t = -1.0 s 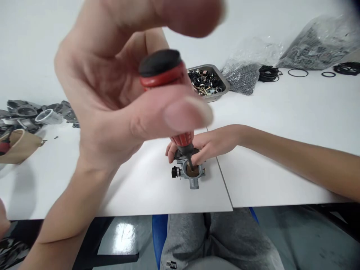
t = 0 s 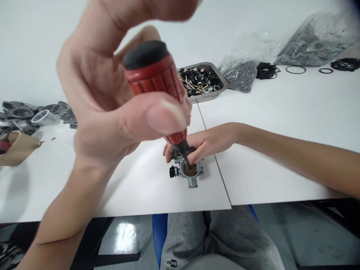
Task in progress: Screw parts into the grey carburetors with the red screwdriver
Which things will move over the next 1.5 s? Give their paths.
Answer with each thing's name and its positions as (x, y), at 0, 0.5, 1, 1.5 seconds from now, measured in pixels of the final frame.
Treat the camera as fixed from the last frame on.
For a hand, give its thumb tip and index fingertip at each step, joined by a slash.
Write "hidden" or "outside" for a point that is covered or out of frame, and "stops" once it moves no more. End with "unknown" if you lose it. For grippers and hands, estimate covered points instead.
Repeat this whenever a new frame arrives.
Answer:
red screwdriver: (170, 120) (169, 119) hidden (152, 116)
right hand: (186, 164)/(168, 163) (187, 163)/(168, 163) (189, 164)/(169, 164) (182, 180)/(173, 163)

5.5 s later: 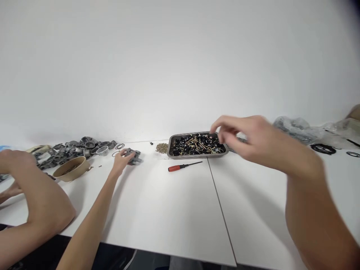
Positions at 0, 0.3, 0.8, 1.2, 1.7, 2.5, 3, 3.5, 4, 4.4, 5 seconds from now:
grey carburetor: (132, 157) (178, 172) (196, 201) (197, 200) (197, 200) (197, 200) (196, 199) (196, 199) (195, 201) stops
brass shaft with black lever: hidden hidden hidden hidden hidden (174, 154) (174, 198) (187, 201) stops
left hand: (137, 152)/(133, 150) (173, 168)/(174, 161) (163, 154)/(170, 156) (166, 157)/(169, 157) (165, 158)/(168, 157) (176, 162)/(177, 158) (174, 201)/(168, 200) (185, 209)/(181, 203) (185, 205)/(183, 203) (183, 205)/(182, 203) (177, 187)/(178, 183)
right hand: (220, 136)/(211, 137) (182, 175)/(179, 164) (195, 212)/(192, 198) (212, 129)/(209, 128) (212, 139)/(210, 135) (176, 161)/(171, 153) (190, 178)/(184, 186) (196, 177)/(186, 184) (192, 178)/(185, 186) stops

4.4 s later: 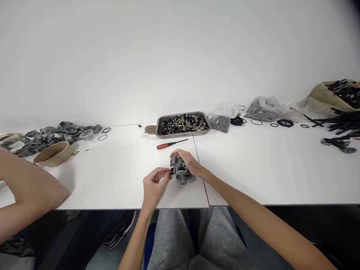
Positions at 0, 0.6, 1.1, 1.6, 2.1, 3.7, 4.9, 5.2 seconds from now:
red screwdriver: (170, 144) (170, 144) (170, 143) (129, 131) (129, 136) hidden (130, 136) (130, 136)
round brass plate: hidden hidden hidden hidden hidden (178, 157) (182, 165) (181, 166)
left hand: (170, 172)/(170, 171) (165, 159)/(166, 156) (167, 143)/(165, 141) (125, 133)/(123, 134) (126, 136)/(123, 136) unknown
right hand: (178, 150)/(172, 158) (177, 150)/(171, 158) (179, 146)/(173, 154) (179, 131)/(178, 133) (159, 125)/(161, 122) (178, 157)/(178, 158) (181, 162)/(175, 160) (179, 165)/(175, 164)

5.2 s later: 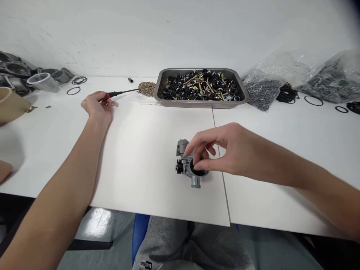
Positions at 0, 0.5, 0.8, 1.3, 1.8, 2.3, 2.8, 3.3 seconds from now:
red screwdriver: (112, 94) (114, 95) (112, 94) (111, 92) (111, 89) (148, 91) (163, 102) (164, 103)
left hand: (104, 96)/(99, 92) (106, 97)/(100, 93) (104, 96)/(100, 93) (105, 94)/(99, 93) (104, 91)/(98, 90) (137, 87)/(133, 88) (154, 98)/(152, 96) (155, 99)/(152, 97)
right hand: (197, 165)/(187, 160) (194, 155)/(189, 155) (196, 148)/(194, 150) (197, 146)/(195, 149) (197, 141)/(195, 144) (201, 111)/(199, 108) (200, 115)/(200, 121) (202, 115)/(201, 122)

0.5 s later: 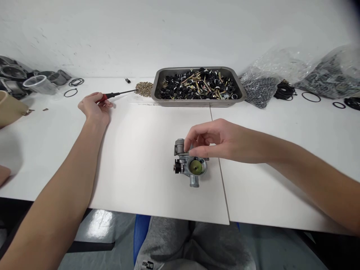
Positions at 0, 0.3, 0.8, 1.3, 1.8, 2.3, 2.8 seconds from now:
red screwdriver: (110, 95) (109, 95) (108, 93) (107, 90) (144, 91) (160, 102) (160, 103)
left hand: (102, 98)/(96, 94) (101, 97)/(96, 93) (102, 95)/(95, 94) (100, 92)/(94, 91) (133, 87)/(129, 88) (150, 98)/(149, 96) (151, 99)/(148, 97)
right hand: (191, 154)/(186, 154) (192, 147)/(191, 149) (194, 145)/(192, 148) (194, 140)/(192, 143) (198, 110)/(196, 106) (197, 113)/(197, 120) (199, 114)/(199, 120)

